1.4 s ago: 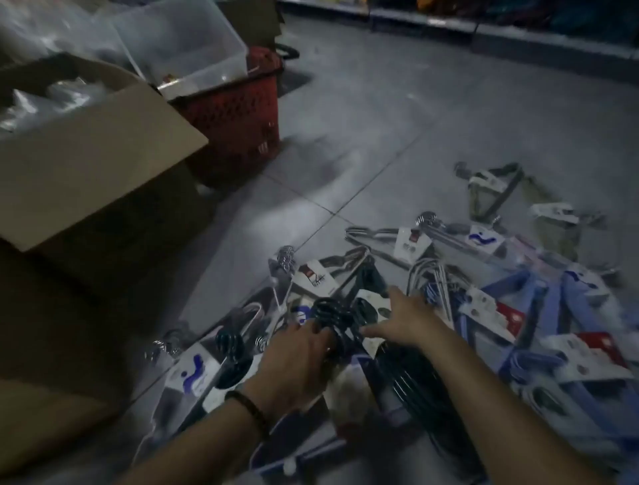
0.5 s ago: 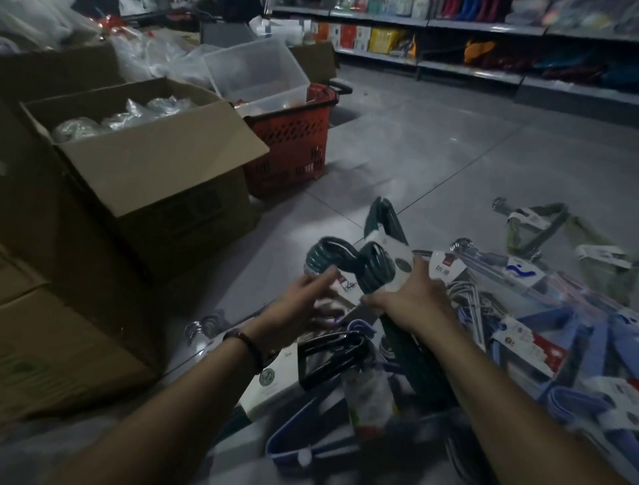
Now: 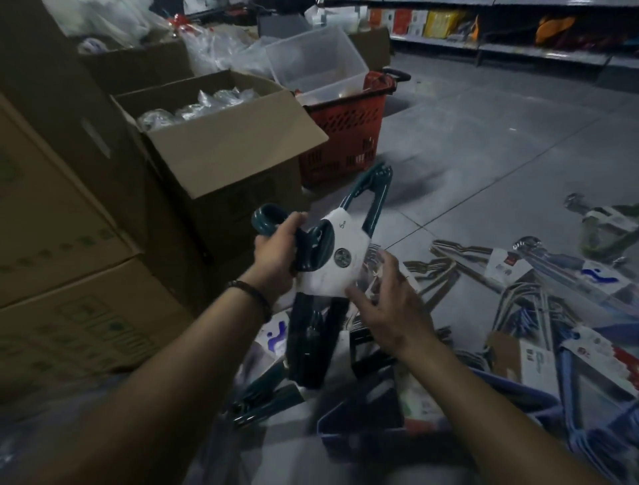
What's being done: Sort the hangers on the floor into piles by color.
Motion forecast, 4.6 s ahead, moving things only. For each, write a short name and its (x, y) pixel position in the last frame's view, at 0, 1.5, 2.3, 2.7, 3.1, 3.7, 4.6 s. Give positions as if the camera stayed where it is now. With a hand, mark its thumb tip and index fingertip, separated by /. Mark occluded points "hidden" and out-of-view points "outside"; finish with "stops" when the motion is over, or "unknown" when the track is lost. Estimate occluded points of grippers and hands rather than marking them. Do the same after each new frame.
dark green hanger pack: (332, 265) (262, 334) (300, 345) (291, 370) (282, 427) (296, 408) (324, 388)
dark green hanger pack: (324, 365) (329, 370) (447, 300) (351, 358) (289, 371) (295, 367) (318, 352)
left hand: (308, 214)/(293, 226) (238, 295)/(246, 319) (275, 307)/(281, 330) (284, 326)/(271, 362) (254, 284)/(262, 312) (257, 322)/(259, 322) (250, 353)/(254, 355)
right hand: (347, 286)/(377, 252) (376, 368)/(347, 319) (505, 299)/(484, 270) (396, 346)/(380, 320) (338, 355)/(310, 334) (341, 351)/(328, 315) (308, 344)/(317, 352)

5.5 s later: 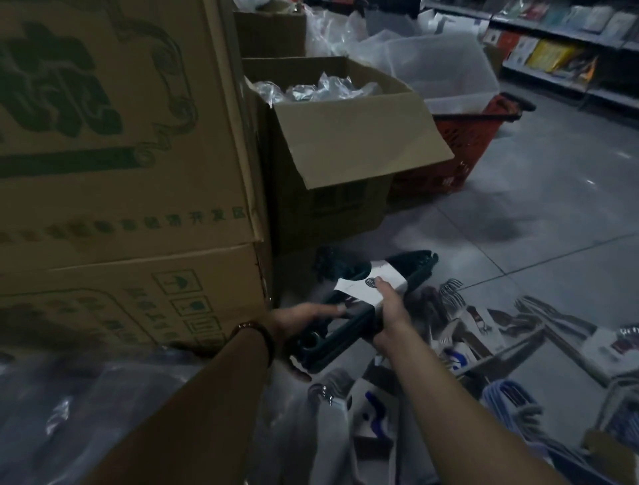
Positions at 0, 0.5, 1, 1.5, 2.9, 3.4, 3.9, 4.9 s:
dark green hanger pack: (364, 310) (356, 291) (350, 303) stops
dark green hanger pack: (367, 292) (334, 284) (351, 291) stops
blue hanger pack with colorful label: (554, 460) (554, 460) (554, 460) (554, 460) outside outside outside outside
left hand: (348, 313)/(334, 338) (330, 326)/(325, 333) (316, 326)/(312, 324) (395, 330)/(386, 318) outside unknown
right hand: (370, 279)/(360, 292) (397, 352)/(390, 353) (477, 370)/(468, 376) (633, 414)/outside outside outside outside outside

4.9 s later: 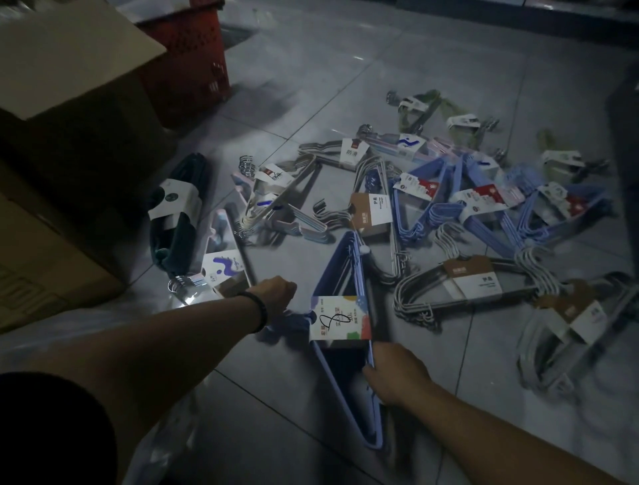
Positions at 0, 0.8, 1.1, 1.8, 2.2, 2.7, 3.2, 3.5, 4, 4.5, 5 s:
blue hanger pack with label marked 8: (339, 320) (348, 309) stops
gray hanger pack with brown label: (471, 280) (472, 280) (466, 280) (484, 327) (484, 327) (487, 316) (478, 332) (476, 335) (481, 340) hidden hidden
gray hanger pack with brown label: (576, 312) (576, 312) (578, 313) (576, 346) (595, 306) (512, 284) (504, 294) (498, 314) stops
left hand: (281, 303)/(284, 293) (413, 296)/(417, 278) (424, 323)/(427, 310) (459, 376)/(464, 378) (488, 340)/(476, 352) (504, 306)/(491, 313) (488, 335)/(496, 337) (487, 339)/(469, 337) (475, 340)/(463, 346) (372, 284)/(358, 240) (368, 286)/(357, 241)
right hand: (367, 366)/(373, 369) (473, 326)/(481, 326) (530, 356)/(560, 340) (531, 415)/(552, 416) (565, 335)/(566, 342) (492, 381)/(486, 353) (535, 344)/(535, 354) (520, 371)/(518, 360) (524, 335)/(524, 320) (409, 242)/(413, 233) (393, 271)/(414, 243)

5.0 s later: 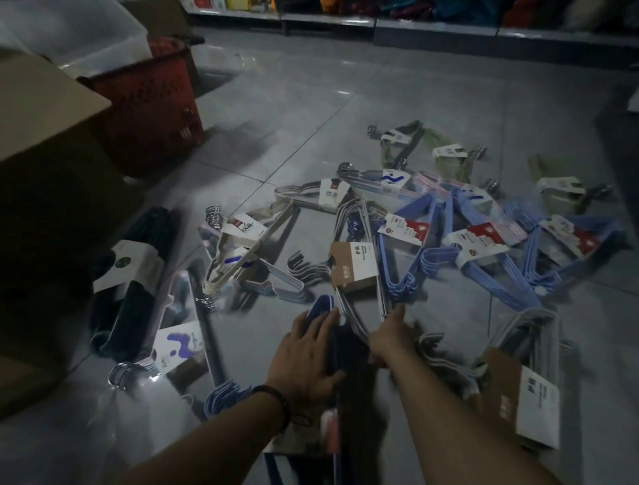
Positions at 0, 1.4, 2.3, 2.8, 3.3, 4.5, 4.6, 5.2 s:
gray hanger pack with brown label: (354, 263) (456, 219) (553, 411) (546, 428) (464, 371) hidden hidden hidden
beige hanger pack with white label: (245, 229) (245, 229) (245, 229) (245, 229) (245, 229) (255, 222) (266, 217) (308, 197)
left hand: (350, 370)/(335, 309) (454, 292)/(439, 252) (496, 448)/(496, 431) (441, 406)/(420, 397) (198, 288)/(200, 287) unknown
right hand: (382, 341)/(404, 303) (495, 279)/(524, 275) (566, 458)/(559, 435) (507, 355)/(537, 360) (240, 315)/(257, 293) (261, 226)/(259, 244) (264, 228)/(267, 234) (323, 207)/(318, 206)

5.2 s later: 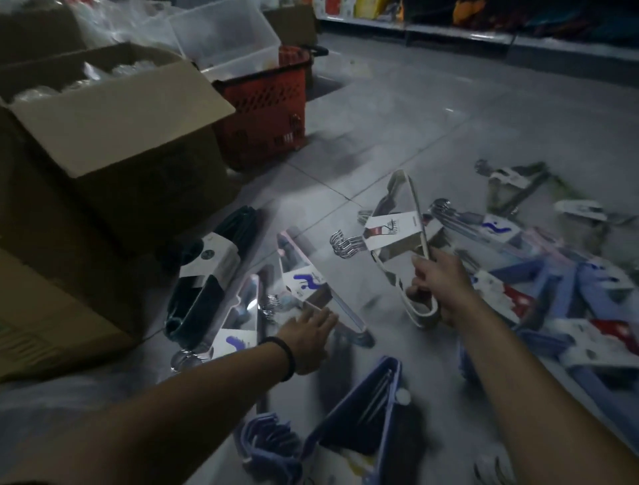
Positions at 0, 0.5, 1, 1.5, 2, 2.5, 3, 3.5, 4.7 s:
beige hanger pack with white label: (394, 235) (410, 239) (371, 240) (359, 262) (363, 298) (365, 307) stops
beige hanger pack with white label: (434, 235) (434, 235) (434, 235) (434, 235) (434, 235) (434, 235) (420, 231) (430, 193) (353, 246)
pink and light blue hanger pack: (307, 284) (305, 285) (290, 319) stops
left hand: (325, 351)/(332, 313) (332, 341)/(338, 320) (328, 281)/(327, 303) (376, 264)/(369, 244) (372, 309)/(364, 291) (390, 307)/(369, 278) (390, 305)/(370, 275) (391, 309)/(369, 277) (346, 241)/(351, 249)
right hand: (412, 258)/(407, 256) (427, 265)/(423, 264) (390, 263)/(387, 271) (386, 274)/(400, 280) (415, 292)/(415, 298) (430, 251)/(437, 245) (432, 257)/(437, 249) (439, 204)/(444, 200) (428, 235)/(419, 244)

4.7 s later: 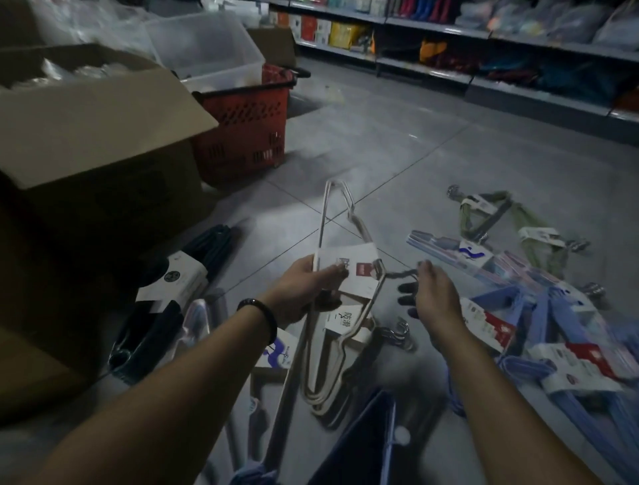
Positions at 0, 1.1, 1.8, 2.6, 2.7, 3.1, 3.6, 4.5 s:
beige hanger pack with white label: (346, 272) (352, 319) stops
pink and light blue hanger pack: (277, 352) (272, 358) (275, 340) (246, 316) (262, 322) (263, 327) (256, 306) (260, 323)
left hand: (342, 267)/(345, 276) (278, 336)/(283, 326) (209, 383)/(208, 372) (236, 339)/(242, 354) (232, 326)/(239, 345) (172, 383)/(168, 376) (226, 335)/(215, 339) (239, 321)/(249, 313)
right hand: (423, 262)/(412, 270) (375, 310)/(375, 305) (243, 396)/(253, 382) (237, 365)/(248, 366) (251, 373)/(259, 367) (258, 379)/(270, 371) (267, 344)/(268, 343) (293, 292)/(284, 323)

